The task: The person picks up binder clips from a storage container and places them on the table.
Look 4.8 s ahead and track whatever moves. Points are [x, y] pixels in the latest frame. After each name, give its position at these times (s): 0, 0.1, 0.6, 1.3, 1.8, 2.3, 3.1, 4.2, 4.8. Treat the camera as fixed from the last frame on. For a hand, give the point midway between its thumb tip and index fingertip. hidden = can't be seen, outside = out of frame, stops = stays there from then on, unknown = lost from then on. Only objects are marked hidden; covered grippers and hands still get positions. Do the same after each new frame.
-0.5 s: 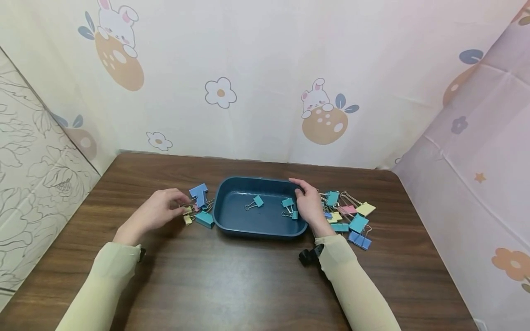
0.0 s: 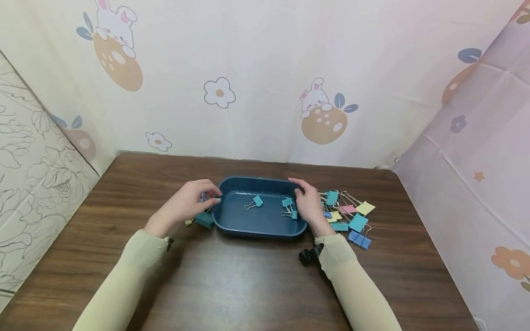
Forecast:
small teal binder clip: [258, 200] [258, 200] [258, 200] [254, 209] [250, 209] [225, 203] [185, 194] hidden [186, 200]
left hand: [226, 201] [235, 201] [265, 207] [267, 214] [263, 212] [248, 192] [199, 199] [252, 200] [284, 204]

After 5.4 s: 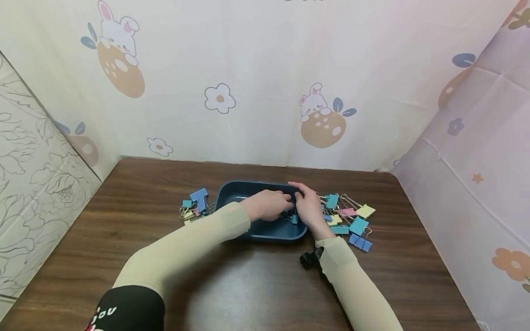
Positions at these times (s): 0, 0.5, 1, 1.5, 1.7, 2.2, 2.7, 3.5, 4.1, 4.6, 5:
small teal binder clip: hidden hidden hidden [243, 199] [224, 202] [190, 209] [198, 215] hidden hidden [197, 215] [197, 215]
left hand: [295, 212] [293, 212] [289, 203] [253, 204] [235, 207] [202, 212] [207, 219] [244, 203] [285, 218] [299, 227] [298, 230]

